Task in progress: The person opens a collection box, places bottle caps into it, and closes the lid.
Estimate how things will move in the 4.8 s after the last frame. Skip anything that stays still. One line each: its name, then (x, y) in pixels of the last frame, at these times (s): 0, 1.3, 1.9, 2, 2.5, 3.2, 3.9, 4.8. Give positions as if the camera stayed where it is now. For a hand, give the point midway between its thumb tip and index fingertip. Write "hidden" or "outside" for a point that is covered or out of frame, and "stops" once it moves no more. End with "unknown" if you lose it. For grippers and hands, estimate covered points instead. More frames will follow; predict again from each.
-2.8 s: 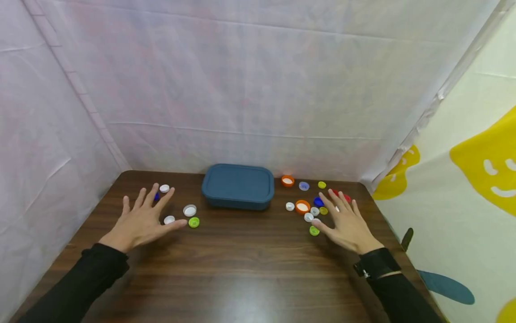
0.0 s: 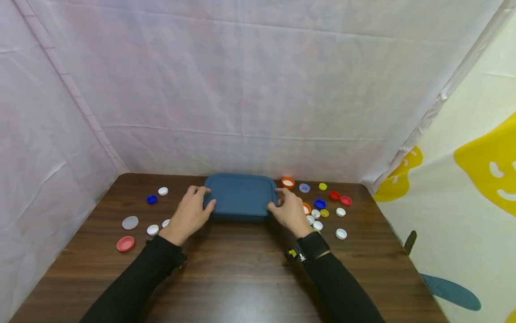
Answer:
blue plastic box: (240, 210) (246, 240) (246, 242) (246, 242) (246, 242) (247, 246) (249, 232) (247, 236)
blue plastic box lid: (240, 195) (246, 224) (246, 226) (246, 226) (247, 227) (245, 217) (248, 194) (249, 181)
left hand: (211, 196) (209, 220) (209, 222) (209, 222) (209, 224) (208, 213) (210, 213) (208, 222)
right hand: (271, 196) (283, 225) (264, 241) (261, 248) (261, 249) (265, 228) (276, 195) (265, 168)

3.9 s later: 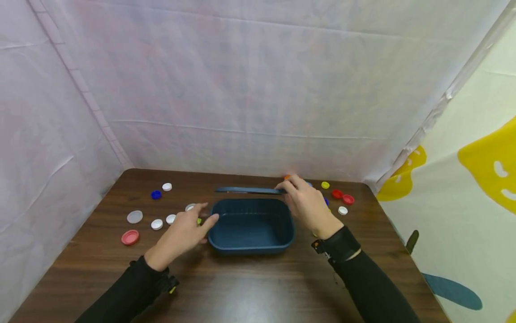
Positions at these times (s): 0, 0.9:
blue plastic box lid: (251, 190) (252, 179)
right hand: (278, 192) (268, 165)

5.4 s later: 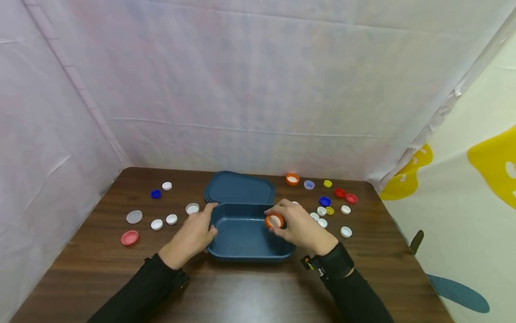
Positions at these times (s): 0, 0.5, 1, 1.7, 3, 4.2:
orange cap with white liner: (274, 222) (265, 241) stops
small white bottle cap: (294, 206) (294, 206) (294, 206) (294, 206) (296, 206) (265, 230)
right hand: (266, 222) (260, 235) (264, 222) (288, 198) (289, 206) (259, 232)

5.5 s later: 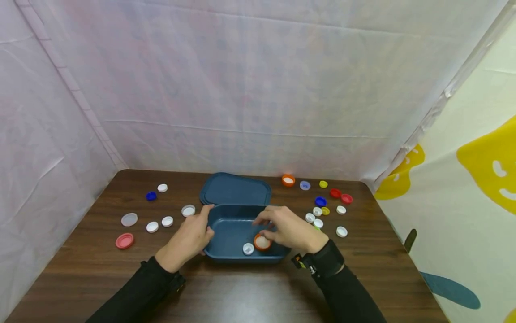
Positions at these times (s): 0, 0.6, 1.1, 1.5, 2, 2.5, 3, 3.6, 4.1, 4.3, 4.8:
dark blue bottle cap: (321, 202) (321, 202) (321, 202) (321, 202) (320, 203) (320, 206) (321, 206) (322, 204) (318, 200) (314, 199) (298, 201)
right hand: (255, 229) (267, 215) (290, 200) (305, 199) (316, 199) (313, 207) (312, 207) (311, 203) (309, 200) (305, 199) (290, 201)

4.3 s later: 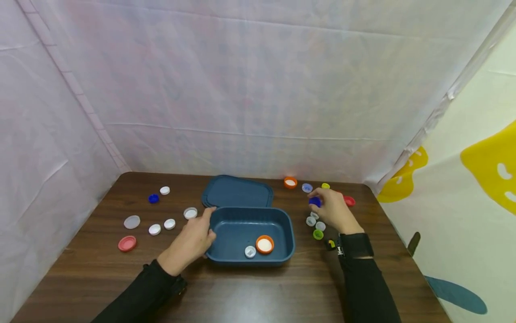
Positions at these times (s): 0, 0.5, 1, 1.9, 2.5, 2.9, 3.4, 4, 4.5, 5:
dark blue bottle cap: (315, 202) (299, 203) (274, 222) (245, 240) stops
right hand: (307, 201) (291, 204) (267, 224) (247, 239) (253, 231) (264, 213) (285, 196) (287, 183) (283, 185) (283, 191)

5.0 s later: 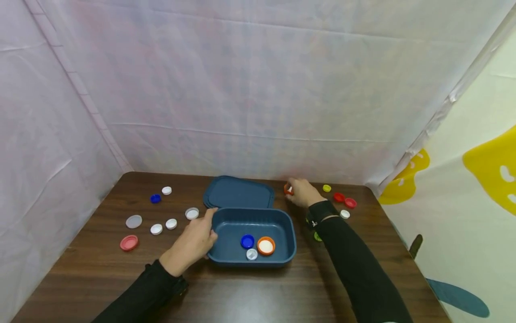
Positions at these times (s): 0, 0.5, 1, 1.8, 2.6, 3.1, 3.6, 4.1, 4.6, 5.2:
orange cap with white liner: (289, 189) (288, 195) (290, 195) (275, 211) (266, 228) stops
right hand: (284, 192) (287, 200) (286, 201) (272, 218) (263, 229) (262, 224) (270, 207) (289, 194) (303, 188) (303, 192)

